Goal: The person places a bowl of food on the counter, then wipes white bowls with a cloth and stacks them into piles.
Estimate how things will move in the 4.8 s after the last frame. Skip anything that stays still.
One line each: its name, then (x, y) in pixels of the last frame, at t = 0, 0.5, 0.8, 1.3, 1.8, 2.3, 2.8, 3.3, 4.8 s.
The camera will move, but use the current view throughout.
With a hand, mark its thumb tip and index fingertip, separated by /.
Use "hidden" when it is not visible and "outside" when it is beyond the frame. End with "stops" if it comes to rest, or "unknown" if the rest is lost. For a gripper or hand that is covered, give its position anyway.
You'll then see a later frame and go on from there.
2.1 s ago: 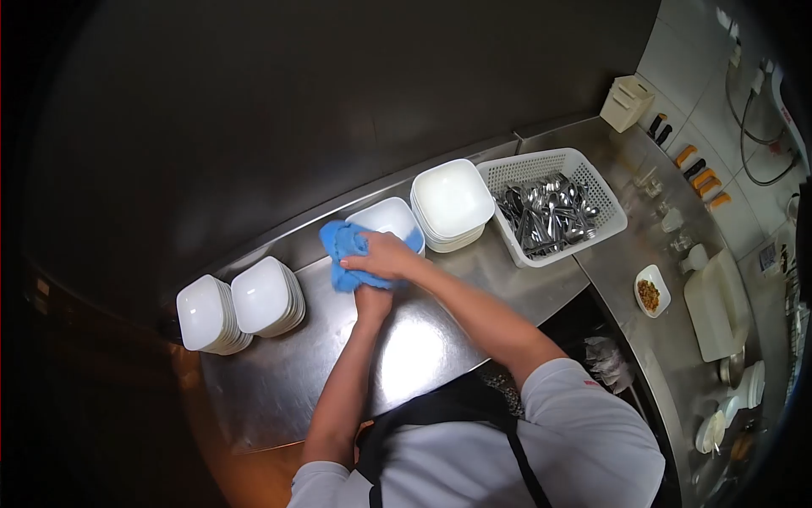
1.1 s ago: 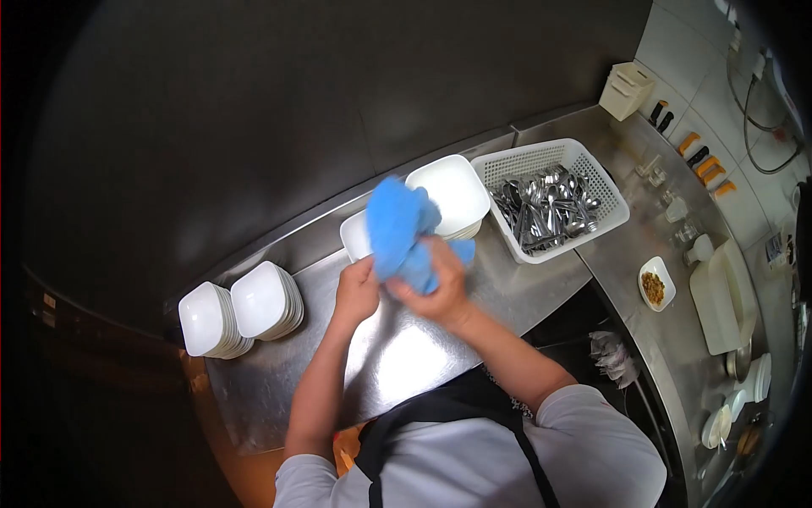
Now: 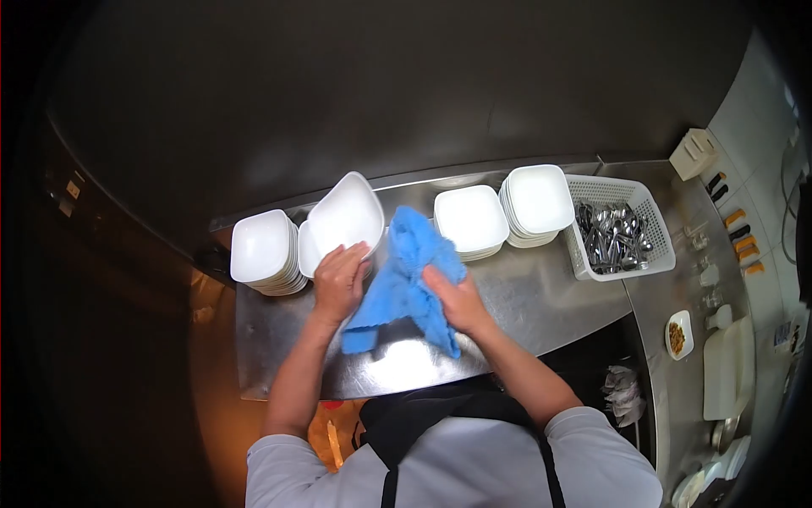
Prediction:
blue cloth: (406, 282) (441, 281) (450, 319) (598, 295) (606, 297) (623, 301) (572, 304) (552, 301) (443, 295)
white square bowl: (345, 221) (330, 238) stops
white square bowl: (471, 218) (471, 218) (471, 218) (471, 218) (471, 218) (471, 218) (471, 218) (470, 216) (394, 267)
left hand: (366, 262)/(367, 249) (424, 312)/(407, 251) (451, 310)/(441, 284) (598, 299)/(601, 275) (607, 298)/(608, 274) (618, 308)/(622, 271) (569, 327)/(565, 294) (479, 254)/(474, 246) (378, 260)/(408, 252)
right hand: (430, 262)/(421, 254) (449, 288)/(456, 265) (575, 289)/(590, 279) (632, 289)/(641, 278) (642, 281)/(651, 274) (652, 274)/(662, 256) (565, 304)/(567, 285) (553, 301)/(564, 282) (460, 301)/(458, 293)

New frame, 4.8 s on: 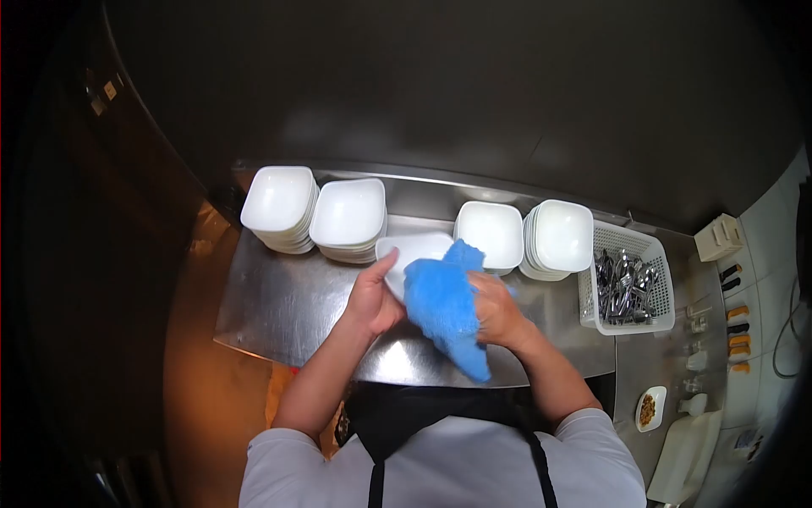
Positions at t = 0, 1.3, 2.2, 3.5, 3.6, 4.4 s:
blue cloth: (445, 302) (497, 205) (485, 295) (540, 305) (545, 305) (498, 278)
white square bowl: (406, 260) (410, 284) (343, 216) stops
white square bowl: (490, 234) (490, 234) (490, 234) (503, 236) (505, 235) (470, 246)
left hand: (394, 249)/(424, 250) (362, 260)/(384, 251) (320, 228)/(328, 237) (499, 269)/(491, 265) (500, 259)/(493, 257) (460, 308)/(463, 289)
right hand: (460, 314)/(461, 306) (480, 214)/(478, 204) (486, 288)/(474, 280) (543, 303)/(530, 287) (542, 301)/(534, 283) (453, 270)/(470, 241)

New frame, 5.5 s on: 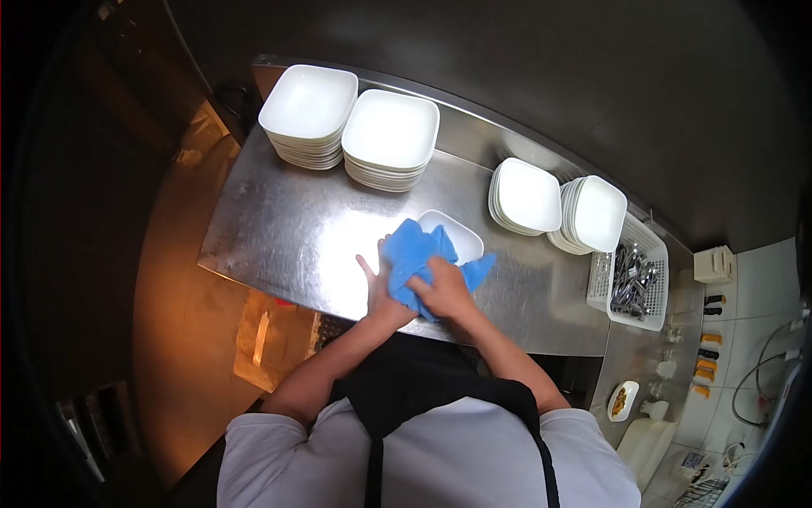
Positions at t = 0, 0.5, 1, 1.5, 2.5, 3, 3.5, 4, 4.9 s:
blue cloth: (416, 254) (460, 246) (464, 232) (447, 207) (415, 254) (432, 248) (556, 256) (491, 279) (562, 258)
white square bowl: (449, 241) hidden hidden hidden (455, 246) (464, 244) (465, 231) (483, 230) (451, 243)
left hand: (426, 294)/(401, 241) (453, 266)/(430, 224) (454, 245)/(449, 200) (442, 231)/(444, 207) (428, 292)/(406, 249) (438, 286)/(411, 240) (470, 276)/(469, 256) (485, 284)/(497, 264) (313, 360)/(279, 351)
right hand: (414, 277)/(419, 261) (487, 237)/(480, 218) (452, 271)/(484, 217) (435, 273)/(459, 220) (412, 277)/(418, 251) (445, 248)/(440, 234) (537, 265)/(550, 247) (508, 253)/(488, 247) (589, 249)/(571, 230)

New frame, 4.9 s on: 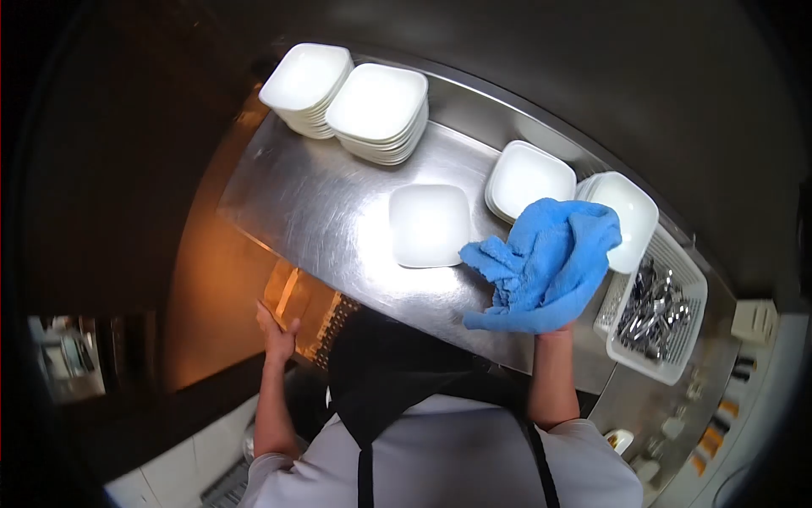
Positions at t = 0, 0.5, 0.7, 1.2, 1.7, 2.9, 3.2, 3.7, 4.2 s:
blue cloth: (548, 267) (572, 314) (545, 292) (534, 337) (527, 227) (542, 303) (541, 312) (510, 184) (507, 167)
white square bowl: (430, 225) (430, 225) (430, 225) (432, 223) (475, 259) (376, 100) stops
white square bowl: (532, 179) (532, 179) (532, 179) (532, 179) (532, 179) (532, 179) (515, 197) (476, 212) (482, 210)
stack of white bowls: (527, 184) (527, 184) (527, 184) (527, 184) (527, 184) (527, 184) (512, 202) (476, 220) (480, 222)
left hand: (291, 313)/(266, 299) (310, 332)/(302, 334) (365, 335)/(355, 331) (441, 279)/(441, 249) (469, 322)/(478, 304) (512, 238)/(520, 217) (485, 235)/(490, 227) (485, 236)/(451, 165) (483, 246)/(454, 163)
right hand: (583, 262)/(569, 234) (603, 294)/(591, 265) (586, 290)/(575, 259) (553, 356)/(551, 331) (513, 242)/(510, 226) (569, 313)/(564, 291) (559, 318)/(565, 300) (465, 191)/(507, 172) (477, 180)/(509, 165)

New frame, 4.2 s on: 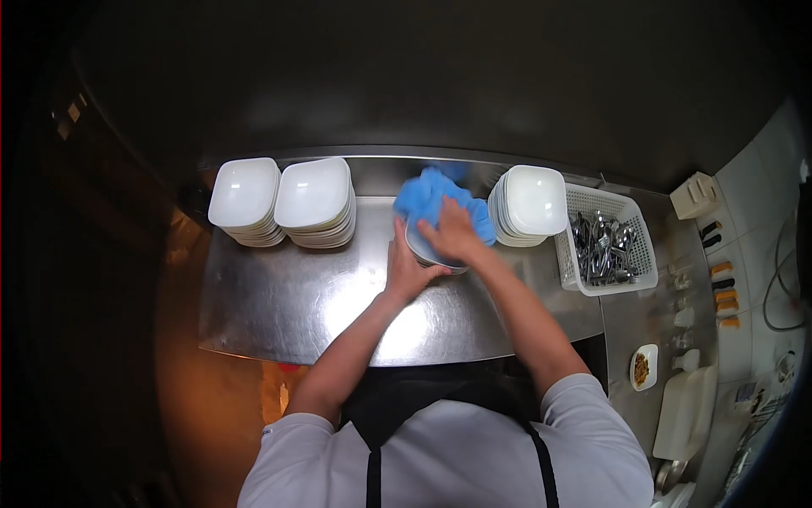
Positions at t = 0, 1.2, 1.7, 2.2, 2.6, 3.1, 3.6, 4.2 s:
blue cloth: (435, 203) (481, 202) (468, 183) (440, 227) (413, 231) (359, 278) (454, 226) (423, 323)
white square bowl: (431, 244) (447, 240) (453, 255) (386, 244) (368, 280) (384, 275) (382, 282) (407, 224)
stack of white bowls: (434, 254) hidden hidden (470, 238) stops
left hand: (446, 270)/(395, 218) (478, 260)/(485, 242) (450, 279)/(455, 257) (408, 296)/(418, 273) (380, 323)/(385, 312) (381, 319)/(328, 289) (384, 320)/(382, 296) (420, 283)/(428, 257)
right hand: (418, 223)/(435, 201) (502, 208)/(506, 197) (477, 187)/(466, 178) (440, 232)/(432, 225) (404, 255)/(410, 236) (341, 318)/(356, 293) (486, 226)/(467, 216) (427, 254)/(411, 251)

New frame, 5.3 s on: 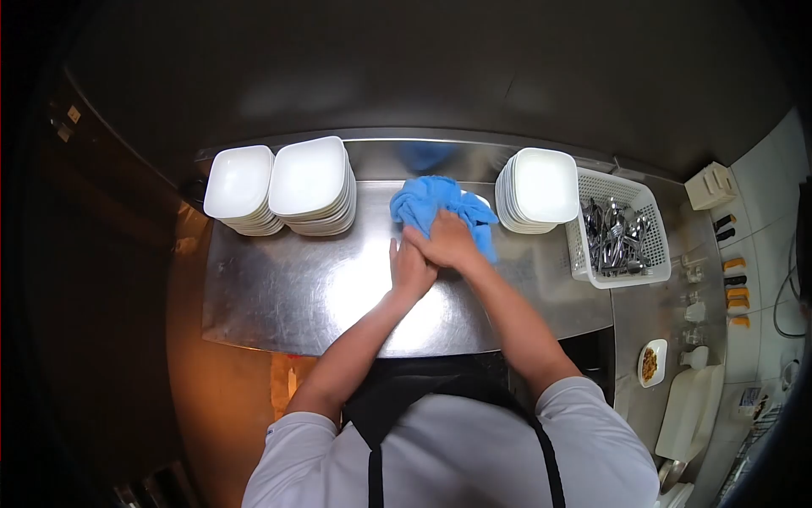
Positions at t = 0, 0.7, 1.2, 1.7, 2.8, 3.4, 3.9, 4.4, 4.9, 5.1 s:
blue cloth: (434, 207) (433, 214) (561, 206) (484, 227) (497, 218) (411, 215) (428, 212) (550, 195) (484, 192) (424, 205)
white square bowl: (469, 208) (469, 208) (454, 216) (443, 168) (307, 168) stops
white square bowl: hidden hidden hidden hidden (452, 221) (452, 221) (452, 221) (481, 223) (532, 198) hidden
left hand: (443, 261)/(415, 225) (449, 256)/(407, 215) (460, 245)/(456, 244) (454, 226)/(453, 224) (337, 220)/(327, 190) (445, 259)/(416, 226) (449, 259)/(407, 215) (457, 258)/(456, 241) (458, 238)/(465, 227) (437, 258)/(441, 244)
right hand: (408, 228)/(432, 215) (451, 194)/(435, 203) (578, 220)/(565, 202) (454, 231)/(460, 214) (493, 215)/(494, 202) (416, 221)/(429, 220) (433, 201)/(434, 213) (568, 203)/(554, 189) (470, 213)/(475, 194) (430, 220)/(447, 188)

